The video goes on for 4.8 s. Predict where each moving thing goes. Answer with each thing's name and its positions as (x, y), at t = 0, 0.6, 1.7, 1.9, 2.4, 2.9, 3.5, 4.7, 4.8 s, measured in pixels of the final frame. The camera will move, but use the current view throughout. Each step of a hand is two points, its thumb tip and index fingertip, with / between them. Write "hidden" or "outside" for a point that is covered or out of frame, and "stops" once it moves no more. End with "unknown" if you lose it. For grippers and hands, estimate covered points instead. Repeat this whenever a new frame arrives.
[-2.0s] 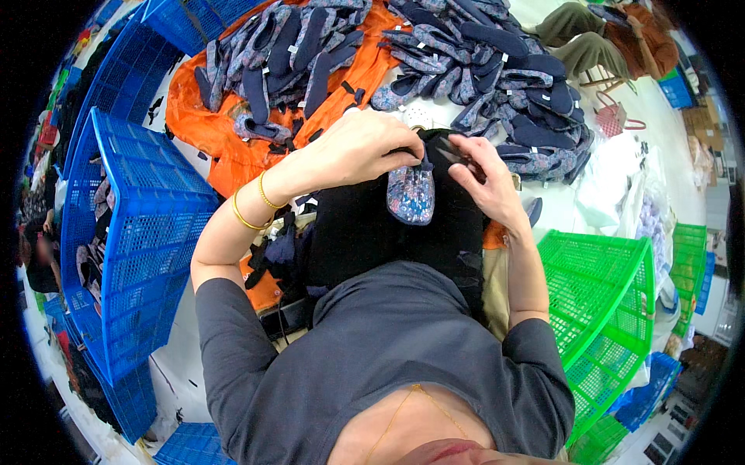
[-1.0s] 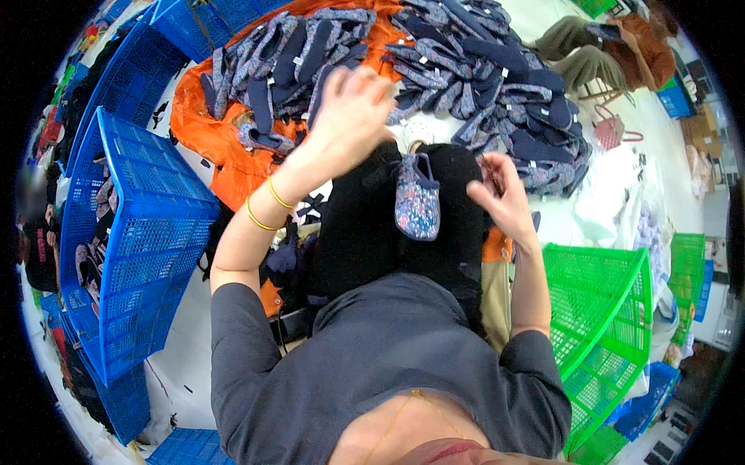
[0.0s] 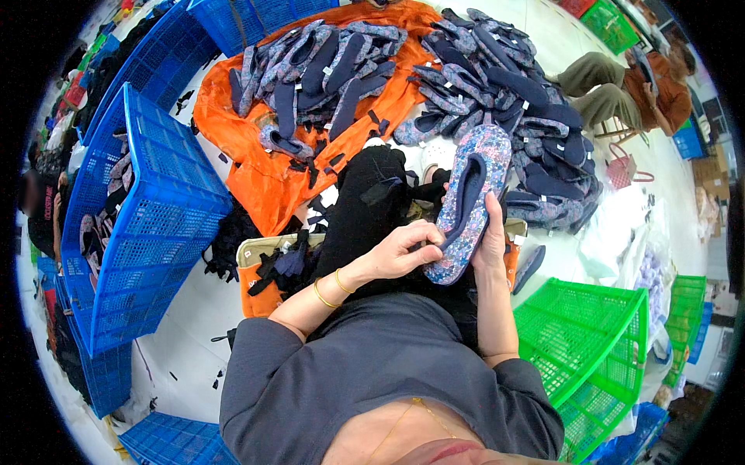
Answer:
floral slipper with navy sole and lining: (468, 203) (464, 207) (440, 84) (435, 86) (445, 117) (438, 96) (434, 75) (438, 98) (437, 99)
small black thread snips: (491, 211) (508, 204) (496, 83) (492, 65) hidden hidden (490, 95) (465, 101) (466, 101)
left hand: (442, 257)/(438, 252) (428, 231)/(444, 223) (414, 54)/(450, 80) (410, 58)/(443, 83) (450, 125)/(444, 119) (438, 110)/(444, 91) (451, 102)/(421, 68) (435, 109)/(442, 85) (434, 113)/(443, 88)
right hand: (496, 192)/(461, 180) (491, 199)/(485, 190) (483, 61)/(475, 62) (489, 71)/(488, 66) (465, 92)/(481, 73) (496, 81)/(484, 97) (470, 83)/(473, 79) (444, 111)/(445, 92) (445, 116)/(443, 92)

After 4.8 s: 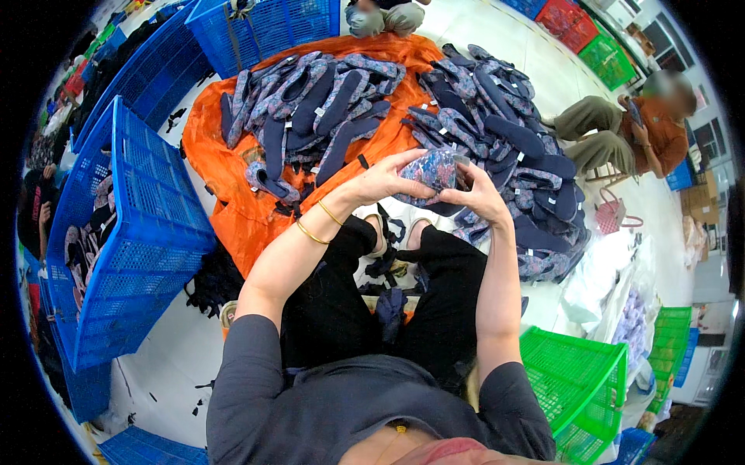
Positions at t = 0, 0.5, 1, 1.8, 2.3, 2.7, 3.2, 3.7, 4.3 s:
floral slipper with navy sole and lining: (433, 174) (433, 172) (420, 196) (407, 203) (405, 195) (410, 174) (425, 166) (427, 166) (432, 180)
small black thread snips: (463, 178) (464, 174) (451, 188) (439, 193) (433, 189) (425, 165) (464, 151) (469, 153) (470, 160)
left hand: (428, 194)/(441, 160) (432, 191)/(440, 159) (422, 170)/(430, 181) (420, 183)/(421, 185) (416, 175)/(407, 163) (410, 157)/(407, 147) (427, 153)/(427, 133) (417, 151)/(421, 137) (412, 170)/(425, 156)
right hand: (439, 196)/(439, 163) (442, 188)/(445, 163) (431, 210)/(441, 185) (422, 213)/(429, 183) (419, 210)/(425, 180) (405, 177)/(413, 164) (435, 155)/(437, 149) (444, 152)/(446, 153) (440, 174)/(440, 159)

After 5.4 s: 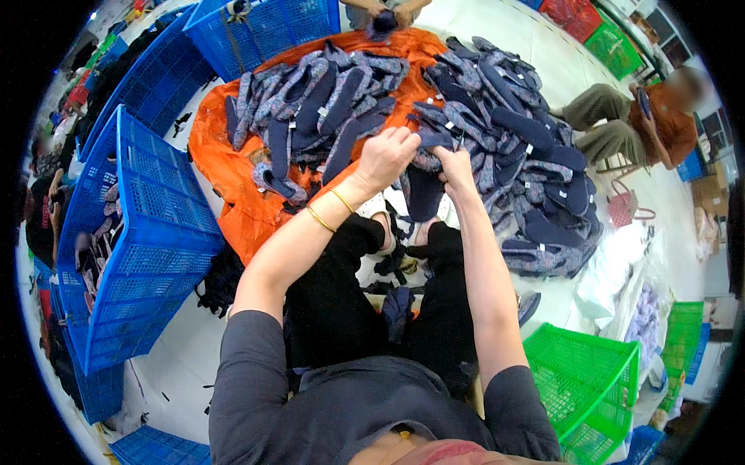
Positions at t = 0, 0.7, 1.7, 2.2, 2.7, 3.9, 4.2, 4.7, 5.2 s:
floral slipper with navy sole and lining: (424, 174) (423, 163) (406, 179) (428, 162) (386, 161) (424, 113) (440, 148) (429, 158) (426, 154)
left hand: (413, 151)/(411, 147) (410, 157)/(406, 126) (387, 128)/(384, 125) (410, 137)/(410, 124) (349, 94)/(359, 100) (419, 133)/(419, 121) (432, 143)/(431, 128) (425, 152)/(422, 138) (416, 139)/(407, 141)
right hand: (429, 146)/(436, 148) (419, 145)/(434, 139) (400, 183)/(416, 173) (429, 167)/(440, 159) (412, 193)/(408, 179) (452, 148)/(452, 141) (453, 141)/(459, 128) (436, 153)/(450, 138) (440, 148)/(450, 141)

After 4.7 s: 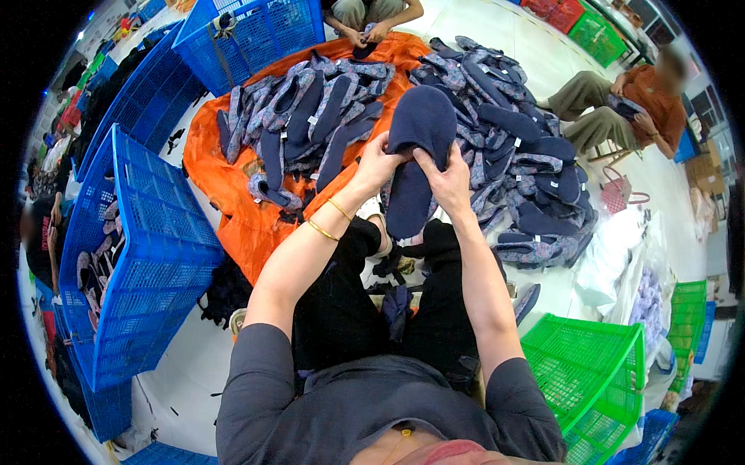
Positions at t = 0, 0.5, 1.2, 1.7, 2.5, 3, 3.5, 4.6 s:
floral slipper with navy sole and lining: (417, 157) (414, 153) (448, 139) (452, 148) (441, 151) (441, 128) (450, 182) (385, 116)
small black thread snips: hidden hidden hidden hidden (495, 169) (508, 160) (519, 152) hidden
left hand: (413, 152)/(409, 139) (404, 139)/(395, 142) (431, 160)/(431, 137) (417, 149)/(427, 131) (403, 152)/(396, 143) (385, 127)/(374, 117) (437, 178)/(447, 195) (404, 133)/(400, 125)
right hand: (423, 152)/(436, 136) (427, 146)/(437, 139) (496, 122)/(473, 120) (492, 136)/(476, 125) (470, 147)/(472, 139) (482, 141)/(502, 134) (507, 135)/(495, 129) (415, 175)/(420, 157)

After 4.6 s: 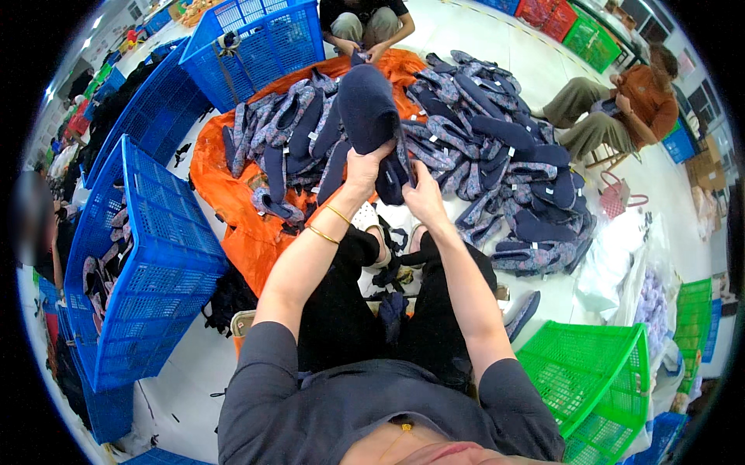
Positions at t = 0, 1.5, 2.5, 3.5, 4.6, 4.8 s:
floral slipper with navy sole and lining: hidden hidden (435, 226) (397, 279) stops
small black thread snips: hidden hidden hidden (460, 247) (438, 246) (462, 272)
left hand: (393, 143)/(389, 135) (415, 184)/(425, 166) (440, 275)/(433, 214) (392, 260)/(396, 253) (378, 299)/(382, 286) (378, 318)/(385, 271)
right hand: (405, 182)/(410, 165) (494, 155)/(499, 154) (442, 242)/(446, 228) (447, 251)/(455, 230) (431, 263)/(440, 239) (439, 283)/(444, 263)

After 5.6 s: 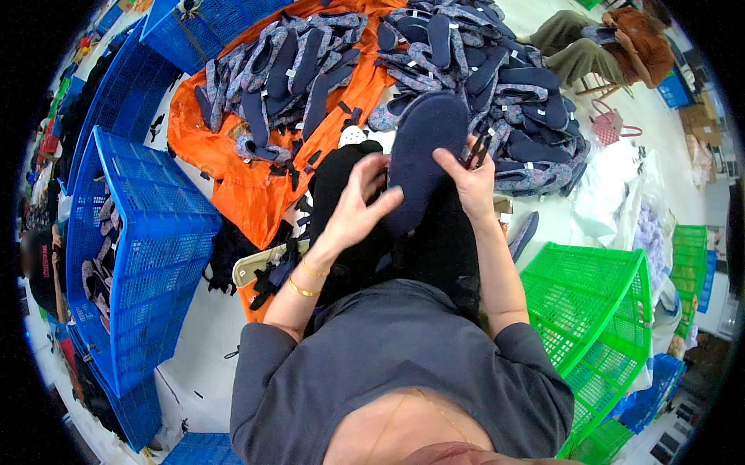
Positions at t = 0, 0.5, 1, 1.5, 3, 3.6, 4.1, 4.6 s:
floral slipper with navy sole and lining: (423, 160) (391, 188) (391, 194) (388, 205) (379, 156) (390, 164) (258, 3) hidden
small black thread snips: (478, 150) (461, 155) (441, 169) (444, 172) hidden hidden (495, 146) hidden
left hand: (399, 195)/(381, 157) (386, 148)/(391, 139) (385, 158)/(392, 148) (389, 167)/(398, 157) (358, 100)/(369, 95) (399, 155)/(409, 159) (270, 20)/(279, 22) (372, 113)/(372, 113)
right hand: (439, 154)/(445, 133) (446, 159)/(459, 134) (430, 178)/(438, 153) (433, 178)/(435, 158) (404, 210)/(422, 187) (434, 198)/(429, 197) (475, 146)/(466, 149) (443, 94)/(446, 101)

